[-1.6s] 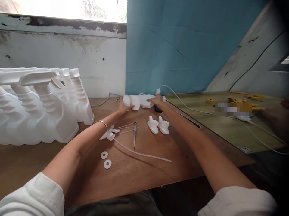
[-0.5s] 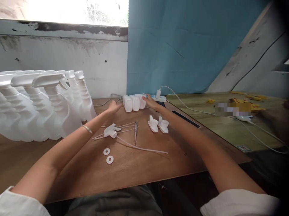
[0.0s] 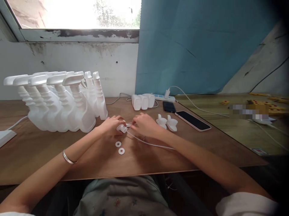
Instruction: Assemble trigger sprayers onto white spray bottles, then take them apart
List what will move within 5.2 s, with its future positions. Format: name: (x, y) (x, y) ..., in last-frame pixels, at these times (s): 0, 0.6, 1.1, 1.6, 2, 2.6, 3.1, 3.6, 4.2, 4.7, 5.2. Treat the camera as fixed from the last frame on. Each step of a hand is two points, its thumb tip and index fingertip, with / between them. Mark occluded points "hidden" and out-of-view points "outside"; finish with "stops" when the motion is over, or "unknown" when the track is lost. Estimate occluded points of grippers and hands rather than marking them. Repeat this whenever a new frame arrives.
white trigger sprayer head: (121, 128) (120, 129) (115, 124) (104, 115) (108, 118) (114, 123) (115, 125) (117, 127) stops
thin white dip tube: (149, 143) (151, 132) (140, 132) (128, 132) (118, 131) (124, 129) stops
clear-handled screwdriver: (144, 129) (144, 129) (144, 129) (144, 129) (144, 129) (144, 130) (147, 110) (124, 129) (125, 127) (132, 119) (132, 118)
left hand: (121, 133)/(125, 126) (118, 130)/(123, 127) (112, 124)/(113, 120) (106, 117)/(102, 112) (112, 120)/(108, 117) (115, 125)/(115, 120) (117, 127)/(116, 122) (118, 129)/(117, 123) stops
right hand: (131, 124)/(135, 125) (123, 131)/(122, 132) (123, 131)/(119, 134) (108, 131)/(106, 130) (130, 122)/(130, 120) (143, 124)/(144, 118) (143, 114)/(150, 108) (128, 133)/(130, 135) (127, 130)/(129, 134) (131, 118)/(136, 118) (133, 117)/(139, 116)

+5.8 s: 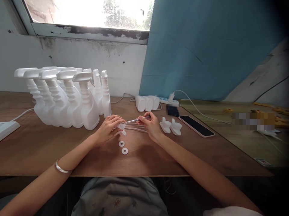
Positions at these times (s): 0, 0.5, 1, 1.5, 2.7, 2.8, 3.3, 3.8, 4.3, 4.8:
white trigger sprayer head: (121, 127) (123, 129) (117, 120) (116, 121) (153, 118) (154, 122) (153, 125) (156, 125) (158, 126) (158, 126)
clear-handled screwdriver: (138, 119) (139, 122) (138, 139) (137, 139) (139, 141) stops
left hand: (122, 129)/(126, 124) (121, 129)/(126, 127) (121, 123)/(117, 117) (121, 123)/(114, 117) (125, 135)/(127, 127) (124, 135)/(126, 128) (116, 130)/(115, 123) (119, 130)/(114, 119) (119, 130)/(114, 119) unknown
right hand: (139, 116)/(145, 117) (138, 117)/(144, 116) (132, 133)/(130, 128) (127, 137)/(126, 136) (152, 122)/(152, 115) (155, 126)/(154, 119) (158, 129)/(158, 120) (154, 127)/(153, 125) (147, 128)/(146, 122) (147, 126)/(145, 125)

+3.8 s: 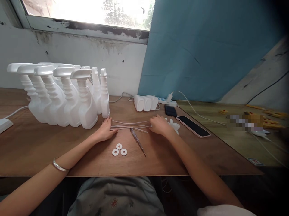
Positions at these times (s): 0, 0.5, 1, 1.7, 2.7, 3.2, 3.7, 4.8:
white plastic spray bottle: (105, 96) (105, 96) (105, 96) (105, 96) (128, 114) (134, 106) (132, 120) (126, 101)
white trigger sprayer head: (103, 73) (103, 73) (103, 73) (103, 73) (162, 92) (169, 104) (176, 107) (170, 108)
right hand: (153, 126)/(151, 125) (146, 128)/(145, 121) (146, 126)/(144, 125) (114, 98)/(120, 92) (154, 89)/(155, 93) (161, 97)/(158, 100) (175, 99)/(169, 104) (175, 104)/(162, 105)

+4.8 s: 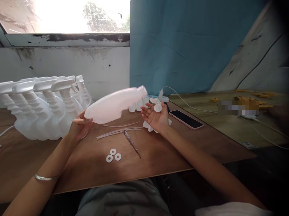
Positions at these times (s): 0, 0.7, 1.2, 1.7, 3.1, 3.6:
white plastic spray bottle: (114, 106) (104, 130) (115, 113) (108, 105) (125, 105) (125, 105)
white trigger sprayer head: (157, 106) (150, 108) (151, 109) (149, 110) (146, 113) (139, 116)
left hand: (93, 119)/(95, 109) (92, 118)/(97, 115) (99, 121)/(96, 111) (109, 108)/(100, 109) (131, 107)/(122, 103) (128, 109)/(125, 102)
right hand: (161, 102)/(148, 104) (155, 104)/(143, 111) (154, 105)/(143, 111) (151, 106)/(140, 111) (147, 109)/(138, 117) (134, 124)/(137, 123)

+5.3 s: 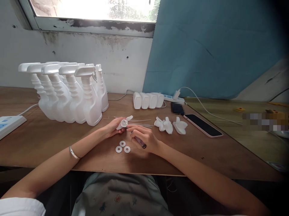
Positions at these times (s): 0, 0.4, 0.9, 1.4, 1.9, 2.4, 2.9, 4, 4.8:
clear-handled screwdriver: (137, 139) (144, 132) (146, 125) (145, 125) (141, 128) (143, 136) (135, 145) stops
white trigger sprayer head: (124, 123) (126, 127) (126, 128) (125, 128) (125, 122) (124, 110) (164, 113) (160, 117) (160, 117)
white ring washer: (124, 124) (126, 128) (125, 130) (124, 131) (120, 140) stops
left hand: (127, 120)/(126, 123) (129, 123)/(127, 124) (129, 124)/(128, 125) (130, 126)/(127, 125) (129, 127)/(129, 121) (124, 108)/(124, 110) (162, 107)/(161, 110) (123, 126)/(121, 121) (123, 129)/(120, 124)
right hand: (134, 137)/(134, 142) (138, 132)/(140, 135) (141, 127)/(144, 128) (140, 127)/(143, 129) (138, 130)/(141, 130) (135, 123)/(137, 123) (138, 129)/(137, 133) (143, 118)/(141, 118) (143, 118)/(141, 118)

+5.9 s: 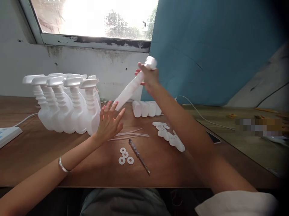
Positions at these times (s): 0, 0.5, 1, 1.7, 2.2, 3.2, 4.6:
white plastic spray bottle: (127, 94) (135, 122) (136, 116) (121, 110) (122, 108) (132, 107) (133, 110)
white trigger sprayer head: (150, 63) (173, 105) (170, 113) (233, 111) (206, 113) (155, 137) (129, 140)
thin white dip tube: hidden hidden hidden (190, 98) (175, 98) (152, 119) hidden
left hand: (122, 122)/(124, 110) (123, 117)/(126, 120) (128, 123)/(122, 115) (107, 110)/(111, 109) (124, 111)/(115, 104) (137, 108)/(127, 105) (138, 144)/(132, 137)
right hand: (139, 64)/(138, 68) (166, 102)/(163, 106) (163, 107)/(160, 109) (221, 103)/(217, 105) (188, 107)/(188, 107) (152, 132)/(149, 130) (136, 145)/(136, 146)

